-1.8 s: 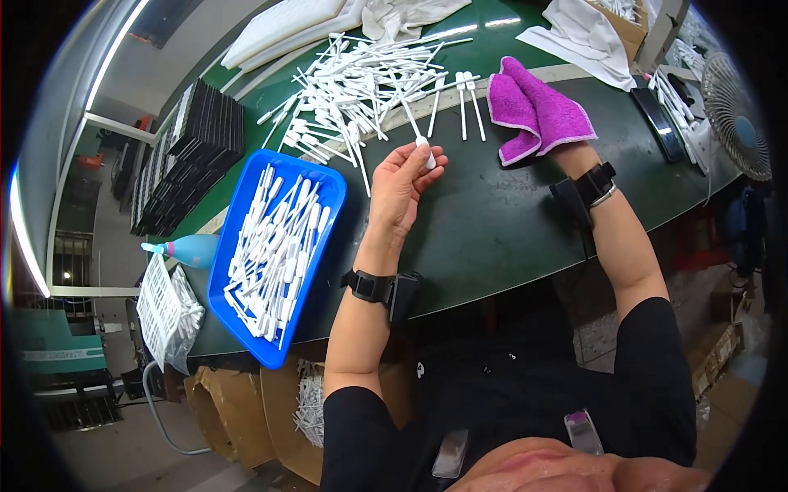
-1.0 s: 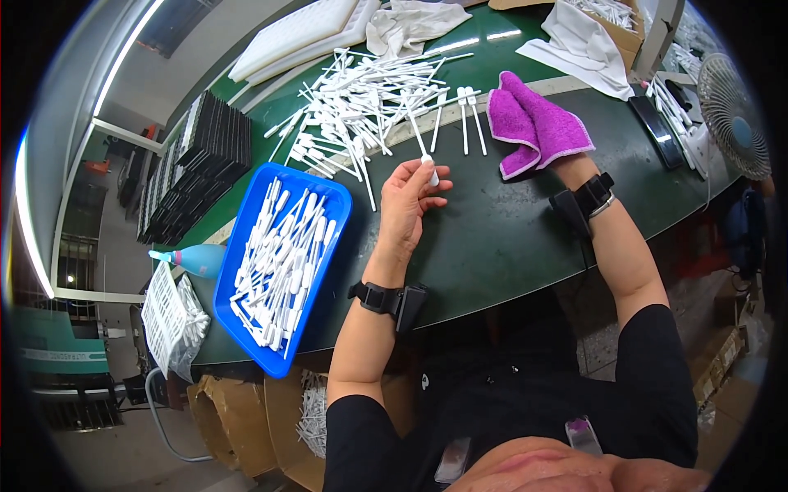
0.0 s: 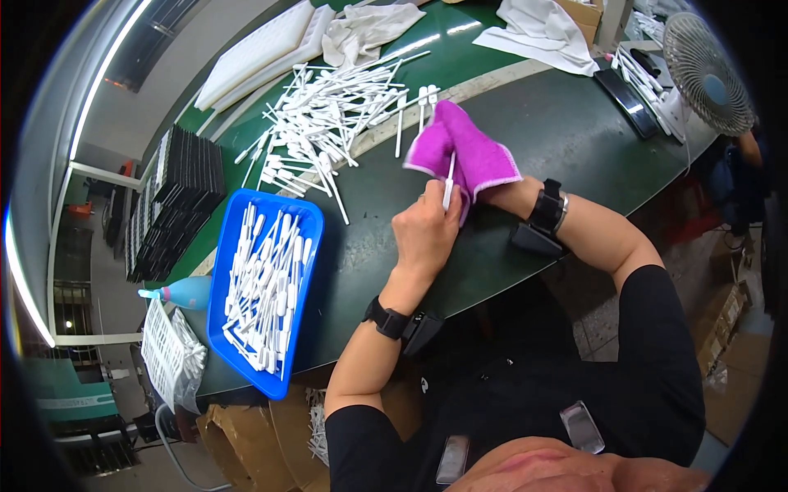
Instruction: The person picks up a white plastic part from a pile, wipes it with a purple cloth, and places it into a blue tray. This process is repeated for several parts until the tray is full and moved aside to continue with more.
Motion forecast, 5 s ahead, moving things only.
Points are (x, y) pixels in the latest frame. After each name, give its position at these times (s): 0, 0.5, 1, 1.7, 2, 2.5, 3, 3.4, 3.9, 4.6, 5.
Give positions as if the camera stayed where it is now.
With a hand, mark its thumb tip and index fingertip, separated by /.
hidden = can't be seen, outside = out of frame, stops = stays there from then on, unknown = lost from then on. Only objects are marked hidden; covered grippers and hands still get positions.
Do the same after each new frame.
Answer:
purple cloth: (463, 154) (462, 188) (447, 193) (470, 196) (491, 135) (497, 109) (500, 111) (501, 112) (498, 112) (469, 163) (508, 77)
white plastic part: (451, 175) (395, 155) (380, 172) (331, 215) hidden hidden hidden hidden hidden hidden hidden
white plastic part: hidden hidden hidden hidden hidden hidden (371, 180) (372, 172) (378, 167) (420, 173) (443, 56)
left hand: (454, 191)/(439, 195) (400, 165)/(396, 163) (383, 165)/(389, 170) (277, 224)/(301, 219) (279, 190)/(273, 196) (400, 113)/(396, 112) (362, 166)/(376, 157) (378, 169)/(397, 163) (385, 172)/(401, 164) (419, 182)/(436, 180) (405, 179)/(423, 177)
right hand: (448, 121)/(442, 136) (436, 182)/(417, 182) (433, 193)/(421, 198) (434, 182)/(409, 185) (462, 102)/(463, 119) (484, 86)/(467, 66) (479, 89)/(460, 67) (481, 89)/(460, 69) (477, 96)/(459, 71) (437, 124)/(429, 146) (492, 61)/(482, 53)

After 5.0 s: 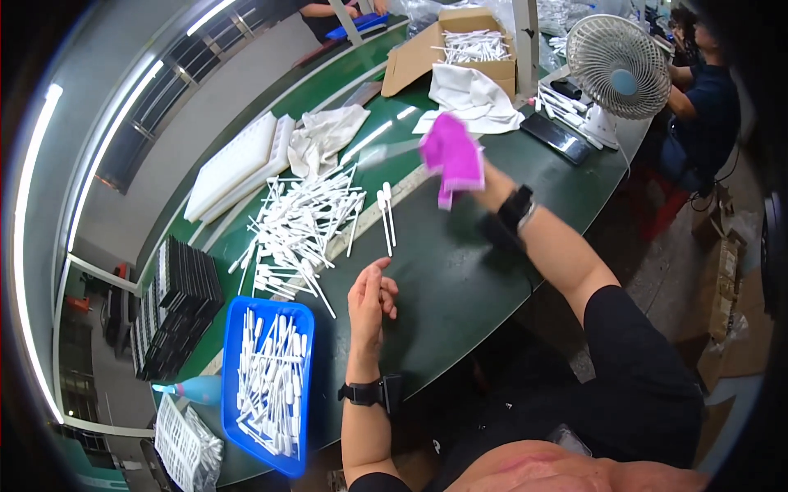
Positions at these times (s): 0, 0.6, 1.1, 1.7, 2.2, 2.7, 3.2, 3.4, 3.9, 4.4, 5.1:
purple cloth: (452, 155) (453, 195) (463, 180) (463, 183) (463, 184) (464, 186) (447, 204) (443, 252) (439, 240) (439, 264) (448, 260)
white plastic part: (390, 214) (390, 214) (392, 197) (360, 257) (348, 267) (347, 262) (350, 256) (428, 274) (428, 260) (386, 260) (378, 285)
left hand: (379, 269)/(394, 264) (375, 264)/(377, 260) (395, 192)/(385, 200) (370, 252)/(370, 241) (359, 265)/(340, 248) (359, 268)/(362, 256) (366, 261)/(372, 251) (438, 270)/(436, 272) (419, 264)/(425, 271) (385, 262)/(390, 258) (360, 292)/(355, 287)
right hand: (435, 144)/(426, 139) (419, 167)/(430, 183) (432, 155)/(442, 168) (433, 156)/(441, 174) (434, 167)/(425, 169) (446, 189)/(422, 160) (418, 185)/(408, 194) (426, 251)/(418, 246) (427, 256)/(415, 268) (411, 268)/(404, 274) (406, 250)/(403, 261)

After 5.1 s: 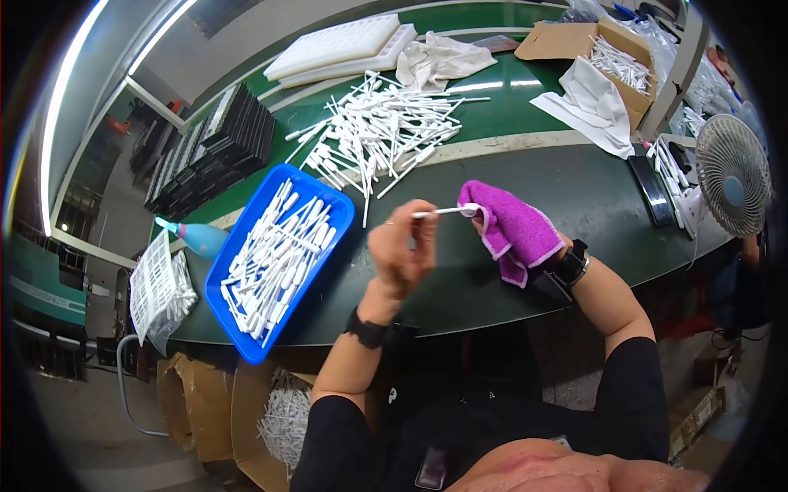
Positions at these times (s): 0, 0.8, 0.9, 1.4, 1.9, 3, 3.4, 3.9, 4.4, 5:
purple cloth: (511, 229) (520, 210) (526, 210) (531, 200) (531, 202) (536, 203) (512, 218) (491, 230) (522, 195) (529, 188)
white plastic part: hidden hidden (434, 153) (407, 185) (411, 186) (506, 225) (479, 170) (424, 195) hidden hidden
white plastic part: (405, 172) (405, 172) (405, 172) (405, 172) (405, 172) (405, 172) (405, 172) (405, 172) (405, 172) (451, 120)
left hand: (418, 211)/(416, 204) (424, 159)/(419, 162) (433, 166)/(427, 168) (414, 187)/(420, 178) (411, 193)/(405, 174) (502, 243)/(501, 233) (451, 196)/(456, 198) (389, 178)/(406, 181) (383, 167)/(370, 171) (462, 126)/(445, 123)
right hand: (479, 197)/(470, 206) (491, 180)/(490, 194) (496, 181)/(492, 194) (503, 168)/(500, 181) (503, 170)/(497, 181) (521, 182)/(500, 168) (489, 197)/(475, 188) (462, 210)/(454, 219) (507, 158)/(499, 168) (517, 146)/(509, 162)

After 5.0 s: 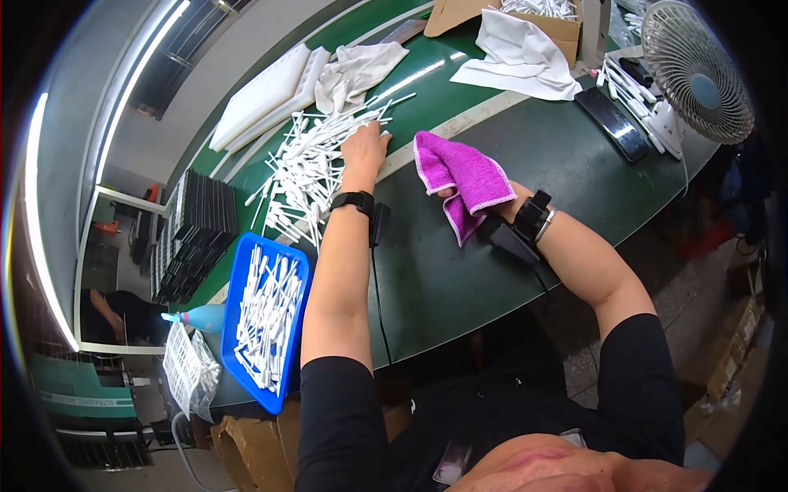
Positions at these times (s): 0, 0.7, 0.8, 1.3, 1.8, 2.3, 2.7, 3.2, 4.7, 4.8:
purple cloth: (463, 181) (469, 176) (468, 175) (465, 186) (473, 176) (460, 201) (468, 187) (452, 215) (463, 211) (462, 211)
white plastic part: (379, 133) (390, 189) (404, 186) (407, 185) (374, 198) (428, 224) (446, 215) (397, 170) hidden hidden
left hand: (389, 136)/(373, 139) (377, 212)/(391, 206) (386, 215)/(402, 208) (409, 219)/(422, 230) (370, 223)/(385, 234) (435, 227)/(443, 239) (450, 230)/(455, 239) (390, 218)/(406, 227) (321, 206)/(310, 212) (323, 204)/(311, 209)
right hand: (433, 143)/(432, 163) (437, 163)/(423, 140) (439, 167)/(423, 139) (440, 186)/(415, 143) (447, 185)/(429, 132) (430, 162)/(421, 180) (446, 165)/(438, 176) (425, 197)/(409, 189) (439, 205)/(430, 211) (439, 204)/(430, 210)

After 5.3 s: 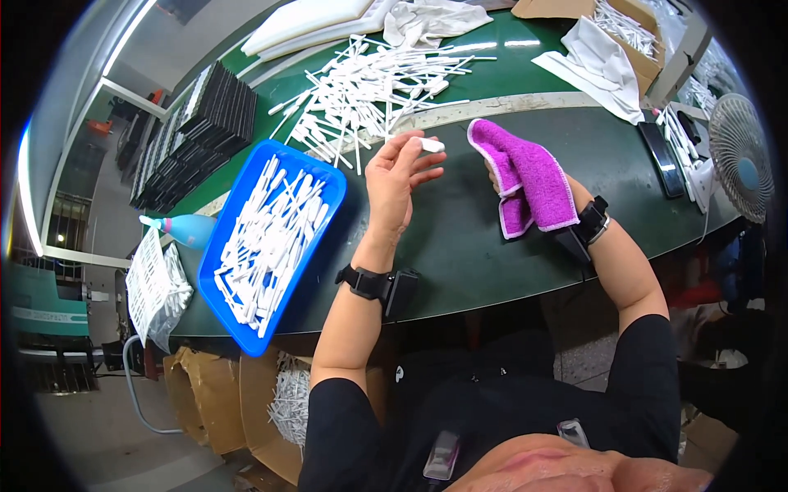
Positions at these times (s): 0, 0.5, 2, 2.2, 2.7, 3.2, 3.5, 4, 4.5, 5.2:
purple cloth: (526, 176) (529, 176) (535, 154) (506, 177) (508, 180) (510, 197) (515, 187) (509, 194) (510, 190) (524, 171)
white plastic part: (414, 141) (415, 149) (449, 122) (483, 185) (482, 125) (437, 156) (490, 198) hidden hidden hidden
left hand: (415, 141)/(423, 133) (422, 150)/(418, 127) (442, 158)/(436, 139) (484, 183)/(481, 168) (501, 184)/(506, 206) (425, 144)/(448, 160) (483, 193)/(479, 188) (340, 138)/(313, 162) (359, 116)/(351, 117) (401, 152)/(393, 133)
right hand: (499, 151)/(488, 161) (501, 154)/(484, 149) (514, 130)/(490, 125) (502, 150)/(484, 152) (508, 186)/(493, 199) (497, 201)/(483, 179) (481, 171)/(472, 144) (485, 179)/(466, 168) (481, 166)/(465, 165) (499, 155)/(482, 136)

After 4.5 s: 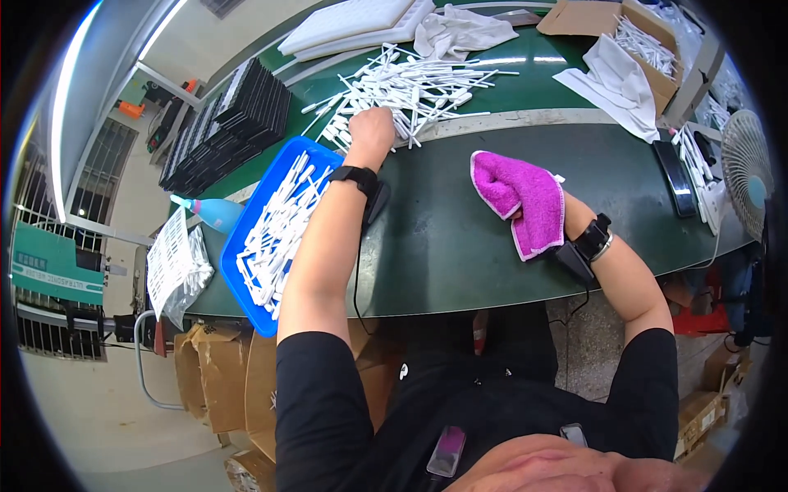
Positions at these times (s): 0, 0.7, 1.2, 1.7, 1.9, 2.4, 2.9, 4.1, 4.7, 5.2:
purple cloth: (523, 199) (537, 182) (536, 185) (536, 184) (538, 184) (534, 188) (577, 155) (533, 162) (504, 198) (503, 209)
white plastic part: hidden (417, 143) (424, 152) (430, 150) (434, 150) (484, 198) (538, 145) hidden hidden hidden
white plastic part: hidden hidden hidden hidden hidden hidden hidden (422, 149) (452, 140) (468, 148)
left hand: (386, 121)/(379, 121) (422, 156)/(416, 138) (424, 159)/(432, 147) (432, 161)/(442, 153) (437, 163)/(447, 156) (480, 199)/(488, 199) (374, 144)/(376, 143) (420, 127)/(411, 124) (459, 154)/(465, 164) (466, 160)/(471, 166)
right hand: (497, 175)/(482, 173) (514, 166)/(499, 147) (512, 166)/(498, 149) (512, 167)/(498, 150) (514, 163)/(500, 149) (507, 167)/(497, 161) (567, 129)/(558, 124) (521, 134)/(502, 121) (489, 178)/(479, 171) (482, 197)/(475, 181)

